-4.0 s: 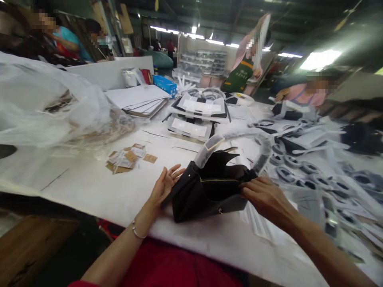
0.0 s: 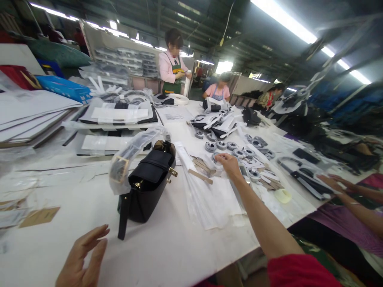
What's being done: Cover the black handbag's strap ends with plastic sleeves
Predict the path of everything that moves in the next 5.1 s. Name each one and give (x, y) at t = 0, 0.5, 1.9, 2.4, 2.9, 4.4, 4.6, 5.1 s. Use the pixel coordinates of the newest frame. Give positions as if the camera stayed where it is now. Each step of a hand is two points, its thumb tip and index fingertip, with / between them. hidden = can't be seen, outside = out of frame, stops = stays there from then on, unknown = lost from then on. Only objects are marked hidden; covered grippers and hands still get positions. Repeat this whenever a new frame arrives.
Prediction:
clear plastic sleeve: hidden hidden hidden hidden hidden (205, 187) (168, 231) (131, 254)
narrow white strip: hidden (196, 203) (188, 204) stops
left hand: (106, 239)/(105, 228) (135, 257)/(140, 248) (140, 246)/(141, 242) (139, 247)/(140, 241) (140, 246)/(142, 240) (138, 251)/(141, 248) (151, 247)/(153, 229) (139, 235)/(135, 249)
right hand: (216, 157)/(215, 158) (198, 177)/(197, 173) (217, 151)/(217, 154) (219, 184)/(220, 177) (194, 200)/(200, 188) (208, 182)/(207, 182) (171, 224)/(170, 225) (212, 221)/(212, 213)

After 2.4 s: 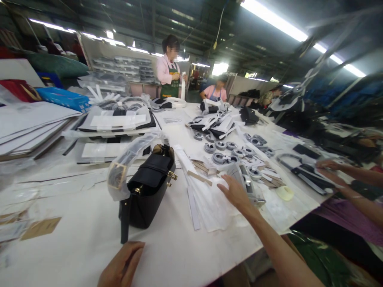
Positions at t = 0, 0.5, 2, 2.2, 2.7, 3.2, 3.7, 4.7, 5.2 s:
black handbag: (147, 188) (147, 188) (147, 188) (147, 188) (147, 188) (147, 188) (147, 188) (134, 192) (140, 188)
clear plastic sleeve: hidden hidden (204, 189) (168, 235) (132, 261) (125, 270) outside outside outside
left hand: (140, 254)/(142, 248) (142, 252)/(143, 246) (139, 258)/(142, 255) (152, 253)/(154, 234) (139, 241)/(136, 256) (139, 250)/(135, 249) (101, 265)/(98, 283) outside outside
right hand: (219, 185)/(220, 178) (195, 203)/(200, 190) (207, 183)/(206, 183) (171, 228)/(170, 229) (214, 223)/(213, 214) (222, 196)/(221, 194) (170, 225)/(172, 220) (101, 246)/(110, 238) (107, 243)/(112, 236)

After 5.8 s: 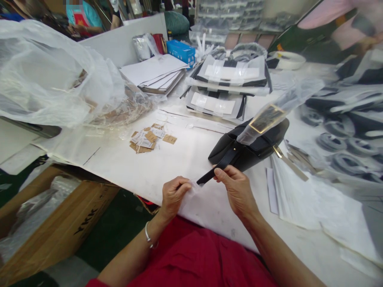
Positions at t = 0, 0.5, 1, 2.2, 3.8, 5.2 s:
black handbag: (250, 143) (248, 143) (249, 142) (250, 142) (248, 139) (238, 147)
clear plastic sleeve: (191, 191) (192, 192) (196, 187) (216, 166) (217, 164) (219, 158)
left hand: (189, 182)/(190, 187) (194, 191)/(191, 191) (198, 185)/(193, 186) (222, 156)/(217, 158) (220, 152)/(220, 157) unknown
right hand: (215, 169)/(214, 169) (215, 169)/(214, 170) (214, 170)/(213, 170) (228, 157)/(224, 160) (225, 148)/(225, 161) (228, 143)/(223, 154)

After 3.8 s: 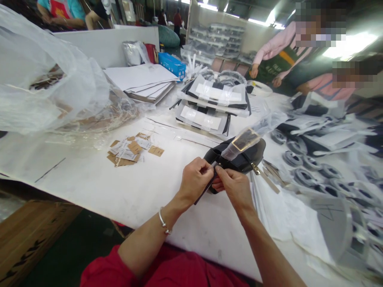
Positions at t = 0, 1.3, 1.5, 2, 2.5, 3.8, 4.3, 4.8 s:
black handbag: (235, 158) (227, 164) (234, 161) (238, 162) (237, 161) (236, 164) (238, 162) (232, 160)
clear plastic sleeve: (206, 182) (209, 175) (211, 180) (207, 188) (211, 179) (214, 177) (212, 178) (206, 175)
right hand: (215, 166)/(214, 179) (218, 161)/(213, 171) (220, 162)/(214, 170) (221, 164)/(223, 182) (223, 165)/(220, 179) outside unknown

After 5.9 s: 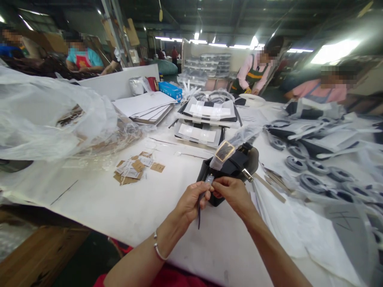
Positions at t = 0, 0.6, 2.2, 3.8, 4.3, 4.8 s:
right hand: (211, 183)/(211, 186) (219, 187)/(216, 192) (202, 183)/(203, 187) unknown

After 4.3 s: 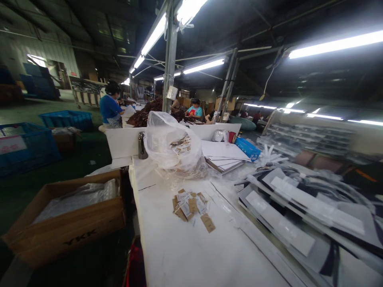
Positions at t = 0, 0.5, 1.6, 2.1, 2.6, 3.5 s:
clear plastic sleeve: hidden outside (233, 247) hidden hidden hidden

